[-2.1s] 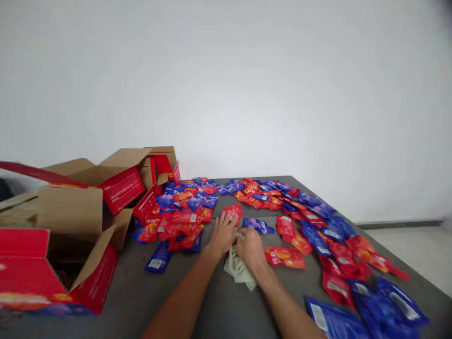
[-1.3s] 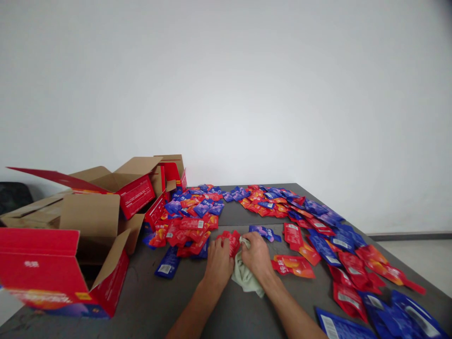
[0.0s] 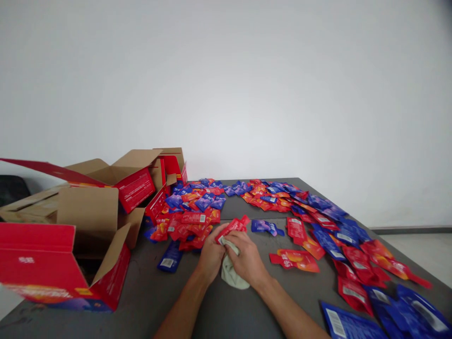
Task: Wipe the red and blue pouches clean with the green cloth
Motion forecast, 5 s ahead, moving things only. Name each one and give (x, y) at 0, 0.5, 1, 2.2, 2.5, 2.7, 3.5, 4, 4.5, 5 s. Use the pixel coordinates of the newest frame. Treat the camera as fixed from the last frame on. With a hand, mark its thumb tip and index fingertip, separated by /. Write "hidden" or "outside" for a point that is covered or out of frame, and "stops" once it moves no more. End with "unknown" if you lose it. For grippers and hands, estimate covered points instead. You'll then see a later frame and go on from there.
pale green cloth: (233, 269) (236, 258) (229, 268) (245, 268) (246, 268) (245, 268) (240, 259) (237, 263) (239, 267) (237, 269)
red pouch: (233, 229) (226, 232) (225, 230) (187, 227) (189, 235) stops
red pouch: hidden hidden hidden (222, 243) (226, 237) (224, 235) (231, 236) (230, 235) (232, 236) (235, 231)
left hand: (231, 248)/(231, 225) (222, 230)/(220, 222) (221, 229)/(224, 221) (195, 229)/(194, 222) (233, 246)/(230, 235) (225, 245)/(229, 233) (233, 254)/(235, 226) (232, 250)/(234, 226) (235, 247)/(238, 227) (234, 249)/(238, 227)
right hand: (228, 245)/(221, 240) (241, 234)/(239, 230) (228, 245)/(222, 238) (244, 241)/(238, 239) (244, 241)/(238, 239) (243, 240)/(237, 238) (240, 234)/(236, 229) (234, 240)/(228, 234) (236, 240)/(231, 236) (233, 244)/(225, 241)

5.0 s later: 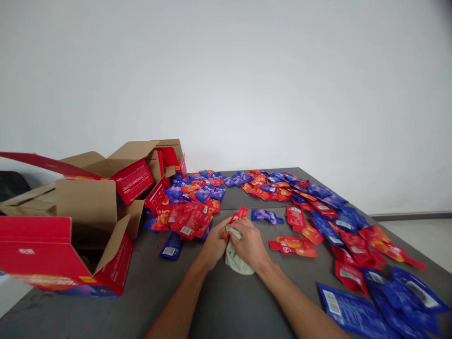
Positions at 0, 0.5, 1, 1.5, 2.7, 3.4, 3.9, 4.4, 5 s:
pale green cloth: (237, 256) (241, 249) (243, 247) (235, 252) (235, 259) (239, 258) (251, 250) (255, 258) (245, 262)
red pouch: (235, 220) (230, 223) (227, 225) (225, 224) (230, 227) (224, 219) (203, 222) (207, 228) (207, 228)
blue pouch: (266, 217) (266, 217) (266, 217) (266, 217) (266, 217) (266, 217) (266, 217) (250, 220) (235, 228)
left hand: (234, 238)/(238, 217) (231, 240)/(234, 216) (227, 228)/(228, 215) (228, 227)/(227, 215) (227, 221)/(235, 218) (225, 232)/(232, 217) (210, 230)/(214, 222) (227, 235)/(234, 223) (229, 235)/(235, 224)
right hand: (233, 232)/(226, 230) (244, 220)/(241, 217) (243, 221)/(241, 218) (234, 227)/(232, 222) (231, 234)/(224, 231) (238, 231)/(232, 229) (252, 223)/(252, 214) (251, 229)/(248, 219) (240, 233)/(233, 223)

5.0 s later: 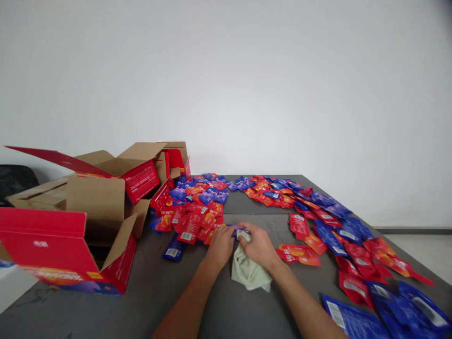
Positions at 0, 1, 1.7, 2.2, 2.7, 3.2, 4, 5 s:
pale green cloth: (248, 267) (241, 261) (245, 257) (243, 268) (246, 258) (250, 251) (235, 253) (249, 246)
blue pouch: (239, 232) (235, 221) (240, 229) (235, 223) (234, 228) (237, 237) (231, 228) (236, 235)
left hand: (232, 239)/(238, 229) (234, 232)/(235, 228) (234, 241)/(241, 230) (232, 238)/(233, 217) (231, 241)/(232, 216) (235, 243)/(243, 225) (233, 230)/(234, 219) (234, 228)/(237, 221)
right hand: (243, 237)/(237, 228) (238, 234)/(236, 225) (245, 226)/(241, 223) (236, 237)/(229, 234) (243, 230)/(238, 227) (250, 223)/(246, 220) (239, 228)/(236, 225) (247, 226)/(243, 220)

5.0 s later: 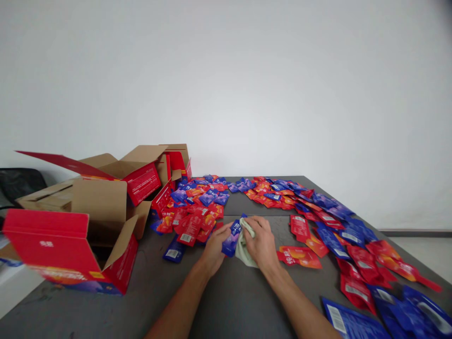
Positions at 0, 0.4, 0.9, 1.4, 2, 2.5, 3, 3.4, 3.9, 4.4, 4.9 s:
pale green cloth: (245, 248) (234, 266) (243, 275) (241, 277) (240, 276) (259, 279) (270, 306) (275, 299) stops
red pouch: (209, 236) (209, 236) (209, 236) (220, 238) (212, 235) (215, 237) stops
blue pouch: (234, 236) (230, 227) (209, 216) (216, 225) (203, 219) (204, 227) stops
bunch of red and blue pouches: hidden hidden hidden hidden hidden (330, 251) (330, 251) (330, 251) (329, 251) (302, 233) (270, 228)
left hand: (233, 230)/(236, 222) (227, 229)/(231, 216) (210, 229)/(214, 217) (227, 240)/(224, 226) (216, 233)/(210, 217) (242, 244)/(243, 226) (260, 252)/(262, 243) (297, 279)/(286, 247) (336, 302)/(315, 247) (290, 241)/(280, 228) (266, 234)/(264, 220)
right hand: (246, 228)/(241, 221) (233, 244)/(223, 238) (238, 245)/(235, 237) (234, 248)/(230, 243) (235, 247)/(232, 237) (257, 246)/(253, 234) (266, 255)/(261, 253) (296, 252)/(289, 242) unknown

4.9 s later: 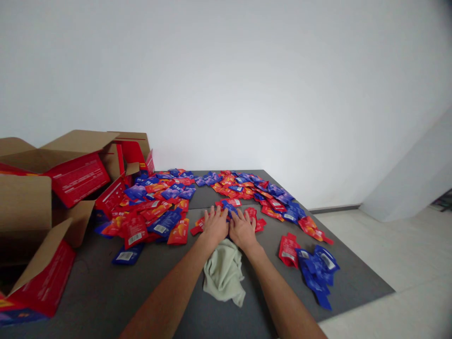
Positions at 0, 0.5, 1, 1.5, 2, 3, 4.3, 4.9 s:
pale green cloth: (224, 271) (224, 271) (224, 271) (224, 271) (224, 271) (200, 238) stops
red pouch: (288, 250) (288, 246) (288, 242) (236, 217) (215, 213) (195, 215) (194, 222) (189, 226)
bunch of red and blue pouches: (230, 217) (213, 201) stops
bunch of blue pouches: (317, 270) (317, 270) (318, 255) (258, 224) (230, 218) stops
left hand: (227, 222)/(226, 210) (287, 267)/(286, 237) (315, 295)/(310, 254) (255, 248)/(256, 225) (215, 216)/(216, 207) (193, 225)/(196, 216) (198, 235)/(199, 211) (190, 223)/(191, 215)
right hand: (232, 221)/(231, 212) (288, 242)/(288, 231) (310, 260)/(306, 252) (259, 226)/(253, 223) (227, 217)/(229, 209) (200, 226)/(198, 212) (201, 227)/(191, 219) (202, 224)/(200, 213)

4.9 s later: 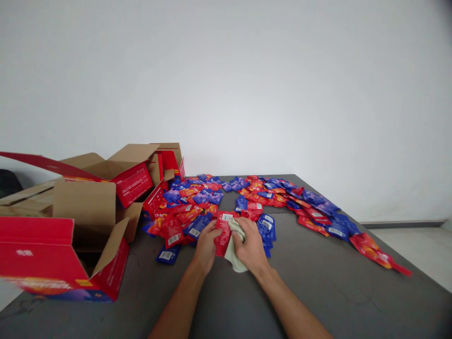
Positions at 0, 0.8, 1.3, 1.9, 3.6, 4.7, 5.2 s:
pale green cloth: (235, 249) (230, 257) (225, 255) (239, 243) (240, 265) (228, 267) (232, 249)
red pouch: (223, 233) (223, 227) (223, 221) (228, 233) (195, 228) stops
left hand: (225, 231)/(225, 222) (215, 223)/(220, 217) (227, 239)/(223, 212) (229, 250)/(235, 220) (232, 241)/(229, 222) (221, 243)/(226, 215) (225, 233)/(224, 216)
right hand: (237, 232)/(233, 220) (232, 248)/(220, 234) (228, 244)/(220, 236) (243, 227)/(237, 218) (239, 239)/(233, 237) (227, 248)/(214, 241) (234, 235)/(231, 220)

